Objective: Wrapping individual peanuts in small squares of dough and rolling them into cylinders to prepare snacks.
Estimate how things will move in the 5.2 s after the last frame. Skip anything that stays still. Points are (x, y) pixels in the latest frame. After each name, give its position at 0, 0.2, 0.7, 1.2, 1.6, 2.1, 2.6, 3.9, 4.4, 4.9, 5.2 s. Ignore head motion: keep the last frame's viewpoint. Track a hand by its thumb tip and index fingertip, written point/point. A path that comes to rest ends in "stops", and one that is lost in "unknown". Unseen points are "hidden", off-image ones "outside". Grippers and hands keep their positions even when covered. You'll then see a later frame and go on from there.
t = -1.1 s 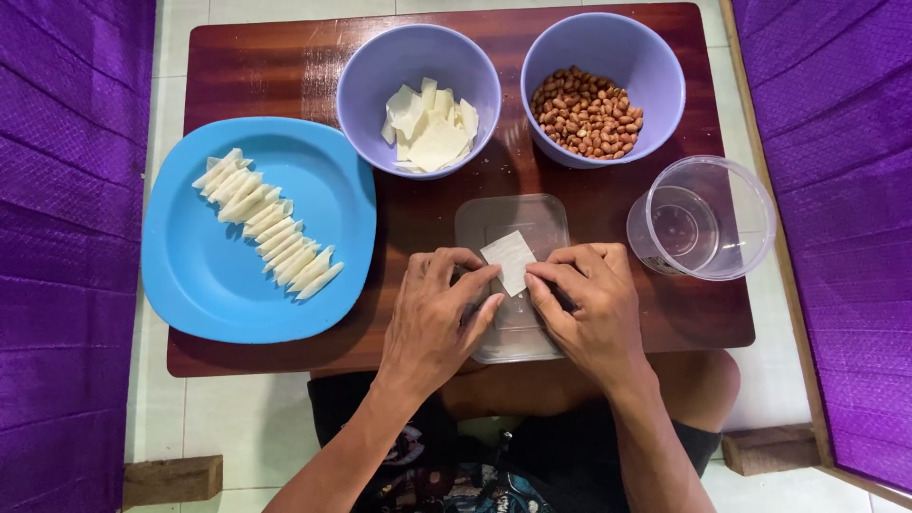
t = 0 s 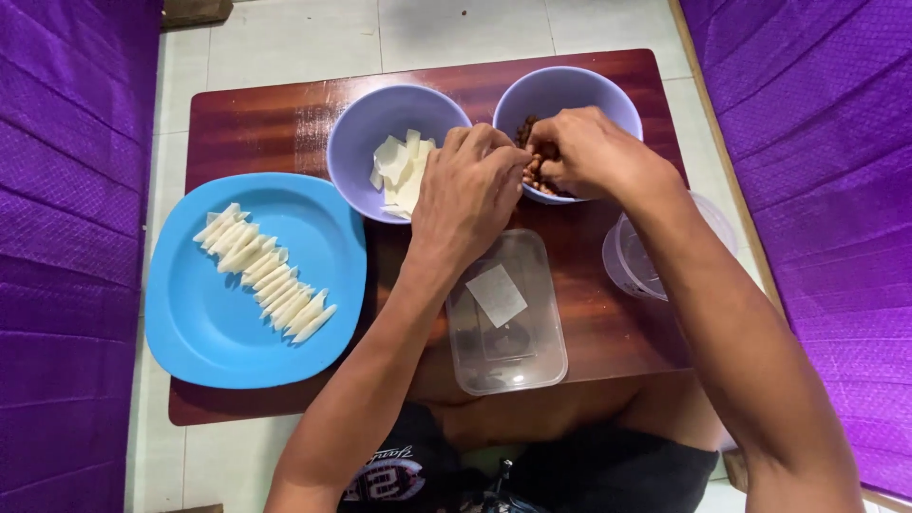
left hand: (516, 169)/(525, 164) (519, 168)/(522, 159) (521, 170)/(521, 159) (520, 170)/(520, 160) (520, 172)/(520, 161) (516, 170)/(514, 115) (512, 174)/(511, 119) (517, 174)/(519, 132) (519, 174)/(519, 138) stops
right hand: (545, 171)/(539, 159) (559, 146)/(547, 118) (576, 156)/(562, 140) (550, 152)/(542, 132) (576, 139)/(558, 124) (545, 164)/(540, 147) (581, 158)/(569, 149) (564, 153)/(559, 145) (569, 121)/(566, 116) (585, 151)/(567, 147) (582, 161)/(576, 156)

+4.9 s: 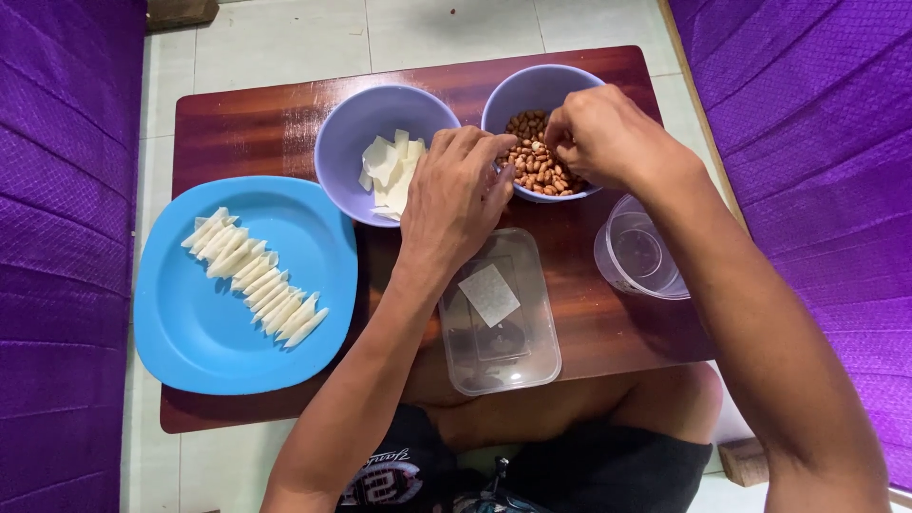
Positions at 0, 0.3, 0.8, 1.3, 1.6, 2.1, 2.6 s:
single peanut: hidden hidden (566, 135) (524, 297) (497, 316) (497, 315) hidden
left hand: (509, 171)/(509, 142) (507, 171)/(510, 140) (509, 171)/(513, 142) (509, 266)/(514, 247) (491, 327)/(488, 318) (489, 319)/(488, 316) (491, 318)/(491, 310)
right hand: (573, 147)/(555, 143) (570, 157)/(564, 152) (574, 136)/(583, 144) (548, 323)/(526, 297) (501, 323)/(495, 314) (503, 320)/(497, 309) (504, 316)/(499, 310)

